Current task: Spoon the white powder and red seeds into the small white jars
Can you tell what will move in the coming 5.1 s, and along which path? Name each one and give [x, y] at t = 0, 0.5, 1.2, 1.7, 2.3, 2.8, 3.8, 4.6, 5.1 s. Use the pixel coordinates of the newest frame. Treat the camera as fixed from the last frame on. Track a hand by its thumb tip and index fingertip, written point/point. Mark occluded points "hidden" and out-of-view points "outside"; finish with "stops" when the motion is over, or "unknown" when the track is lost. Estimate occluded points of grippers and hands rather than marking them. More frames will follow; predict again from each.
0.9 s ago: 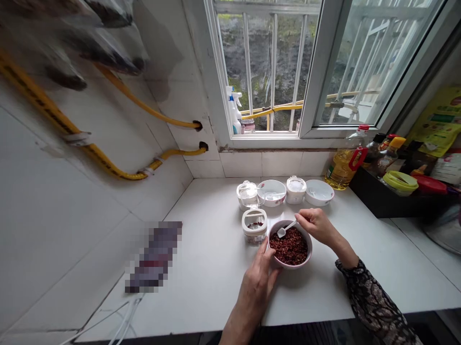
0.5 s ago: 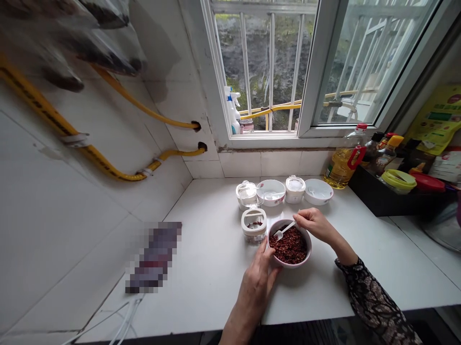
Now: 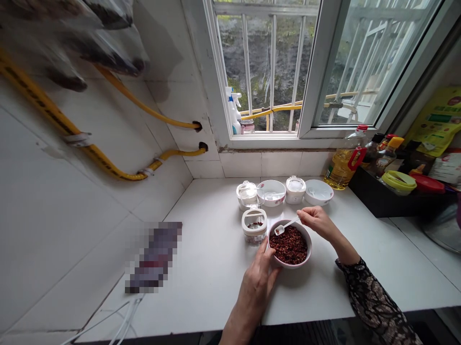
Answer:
small white plastic spoon: [285, 226] [281, 215] [289, 228] [285, 230] [284, 229] [281, 215] [281, 232] [285, 227] [284, 225]

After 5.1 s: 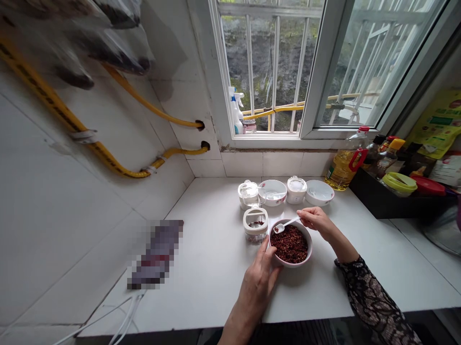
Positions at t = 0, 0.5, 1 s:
small white plastic spoon: [285, 224] [270, 214] [288, 231]
right hand: [294, 211]/[306, 222] [281, 208]/[287, 222] [294, 215]/[310, 223]

